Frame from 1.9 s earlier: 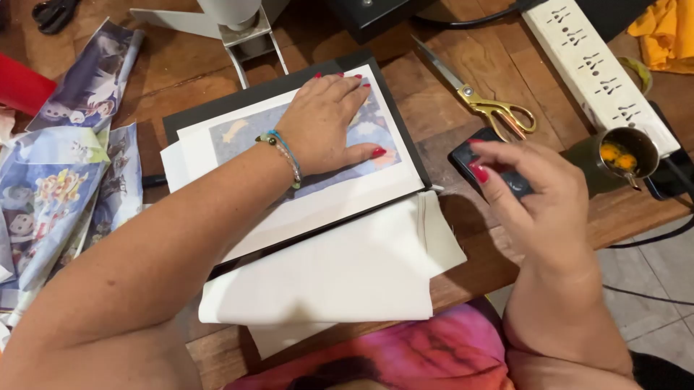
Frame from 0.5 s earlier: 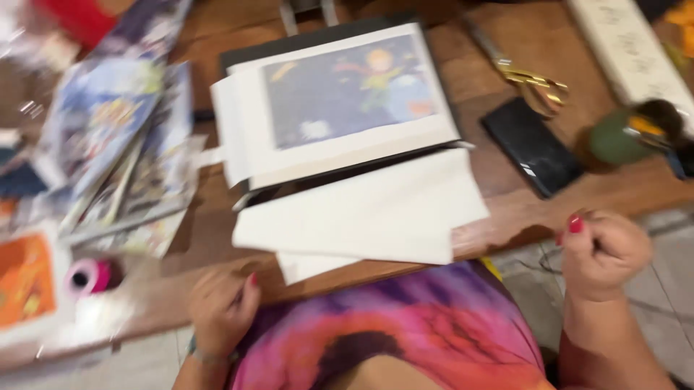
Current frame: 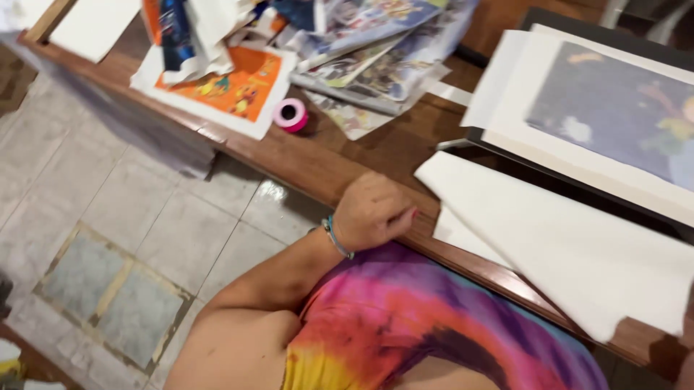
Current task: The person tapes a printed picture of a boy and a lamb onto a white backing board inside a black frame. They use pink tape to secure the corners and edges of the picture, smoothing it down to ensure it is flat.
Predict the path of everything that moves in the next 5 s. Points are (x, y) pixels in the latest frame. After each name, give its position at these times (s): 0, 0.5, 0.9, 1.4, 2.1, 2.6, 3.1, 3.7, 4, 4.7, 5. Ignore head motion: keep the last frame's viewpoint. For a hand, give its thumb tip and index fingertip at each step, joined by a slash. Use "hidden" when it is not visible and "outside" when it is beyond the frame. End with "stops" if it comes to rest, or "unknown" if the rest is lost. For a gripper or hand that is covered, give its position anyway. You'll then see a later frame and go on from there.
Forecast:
pink tape roll: (291, 115) (360, 151) (464, 220) (470, 220) (466, 236) (470, 232) (477, 226) stops
left hand: (417, 208)/(407, 207) (360, 171)/(359, 123) (465, 235)/(484, 202) (477, 246)/(484, 197) (475, 257)/(493, 218) (480, 248)/(494, 217) (486, 242)/(503, 209) (486, 241)/(504, 205) stops

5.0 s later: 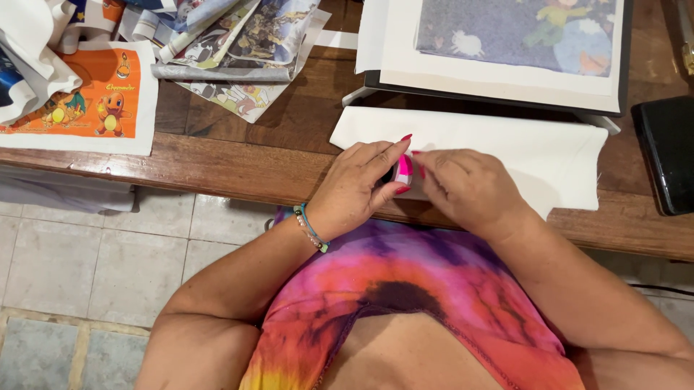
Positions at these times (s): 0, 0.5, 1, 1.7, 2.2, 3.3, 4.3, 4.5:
pink tape roll: (399, 171) (395, 177) (400, 170) (385, 168) (384, 166) (198, 118) stops
small piece of pink tape: hidden hidden hidden hidden (399, 168) (571, 175) hidden hidden
left hand: (406, 185)/(410, 141) (406, 193)/(401, 155) (413, 180)/(402, 151) (400, 181)/(390, 145) (400, 181)/(394, 145) (226, 100)/(206, 71) (539, 63)/(566, 44) (543, 59)/(572, 39)
right hand: (424, 170)/(419, 157) (417, 187)/(407, 170) (420, 175)/(418, 166) (407, 170)/(404, 156) (402, 173)/(406, 164) (584, 177)/(583, 179) (626, 97)/(638, 53) (624, 97)/(637, 51)

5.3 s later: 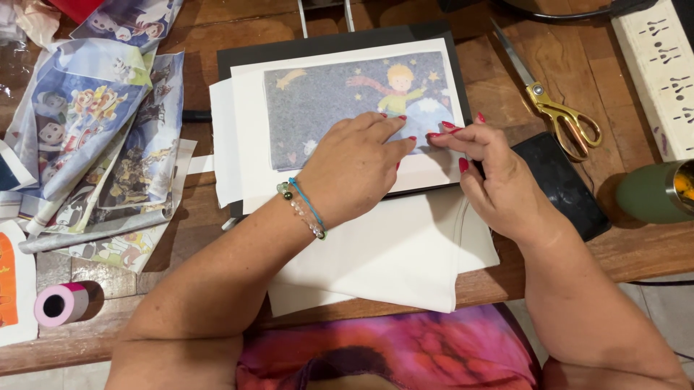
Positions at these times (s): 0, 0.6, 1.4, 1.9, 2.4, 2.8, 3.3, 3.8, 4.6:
small piece of pink tape: hidden hidden hidden hidden (457, 130) (481, 137) (476, 134) (466, 139) (435, 146)
left hand: (394, 162)/(411, 142) (394, 173)/(408, 155) (397, 187)/(404, 146) (396, 189)/(407, 155) (397, 189)/(407, 154) (398, 187)/(407, 152) (416, 193)/(414, 152) (422, 197)/(422, 150) (418, 206)/(421, 152)
right hand: (468, 171)/(457, 137) (454, 168)/(454, 135) (438, 180)/(449, 133) (438, 181)/(447, 130) (470, 127)/(477, 127) (490, 135)/(496, 135) (485, 130)/(489, 128) (471, 135)/(478, 134) (443, 141)/(455, 141)

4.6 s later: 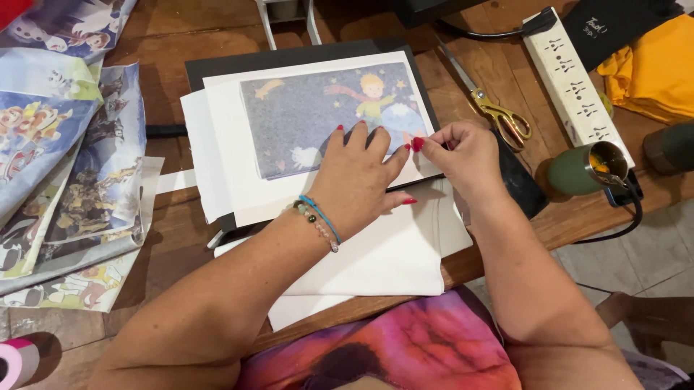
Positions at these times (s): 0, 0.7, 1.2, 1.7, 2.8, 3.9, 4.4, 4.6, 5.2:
pink tape roll: (13, 363) (13, 363) (13, 363) (13, 363) (249, 306) (246, 324) stops
left hand: (407, 200)/(404, 151) (407, 199)/(403, 150) (407, 183)/(391, 134) (145, 380)/(113, 356) (257, 349)/(222, 299) (266, 339)/(238, 302) (266, 332)/(240, 297) stops
right hand: (420, 140)/(429, 140) (423, 140)/(450, 137) (446, 152)/(467, 136) (392, 233)/(395, 221) (269, 323)/(266, 296) (270, 321)/(255, 317) (275, 309)/(260, 304) stops

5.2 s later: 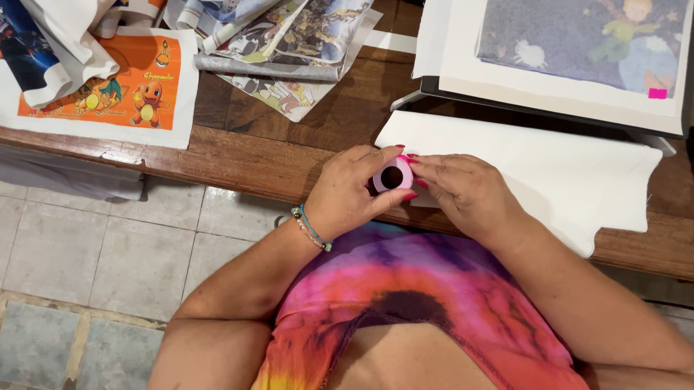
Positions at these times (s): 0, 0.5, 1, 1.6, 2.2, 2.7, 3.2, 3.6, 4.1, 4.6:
pink tape roll: (394, 175) (392, 175) (394, 173) (394, 173) (249, 112) (241, 115) stops
small piece of pink tape: hidden hidden hidden (410, 161) outside outside (528, 172) (498, 175) (500, 143) hidden
left hand: (409, 192)/(403, 150) (407, 189)/(401, 149) (408, 190)/(402, 146) (411, 187)/(402, 144) (265, 126)/(247, 97) (409, 198)/(445, 153) (509, 198)/(527, 172) (488, 183)/(493, 175) (490, 159)/(498, 148) (500, 53)/(525, 44)
right hand: (423, 178)/(410, 168) (422, 176)/(408, 165) (416, 183)/(416, 156) (414, 168)/(420, 165) outside outside (522, 185)/(521, 188) (508, 178)/(513, 168) (518, 164)/(517, 162) (584, 84)/(604, 1)

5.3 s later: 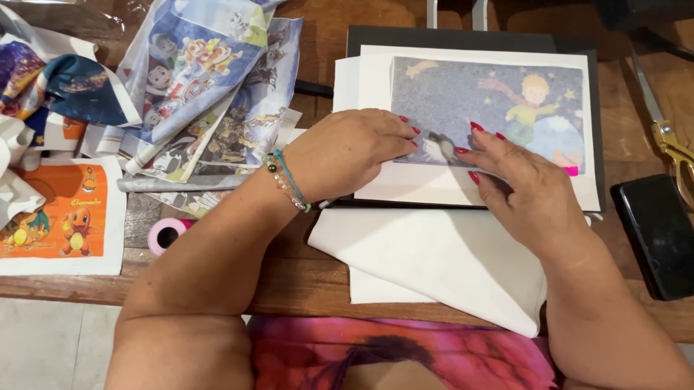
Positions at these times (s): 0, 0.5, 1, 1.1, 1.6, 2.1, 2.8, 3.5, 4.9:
left hand: (377, 153)/(413, 150) (385, 154)/(411, 147) (380, 156)/(375, 167) (382, 158)/(380, 167) (379, 161)/(372, 172) (380, 158)/(367, 170) (383, 159)/(381, 169) (393, 150)/(381, 170) (394, 159)/(383, 176)
right hand: (483, 177)/(478, 133) (485, 179)/(476, 134) (487, 177)/(476, 134) (487, 176)/(477, 133) (484, 176)/(474, 138) (483, 177)/(471, 143) (481, 177)/(470, 141) (530, 172)/(560, 101) (531, 179)/(553, 101)

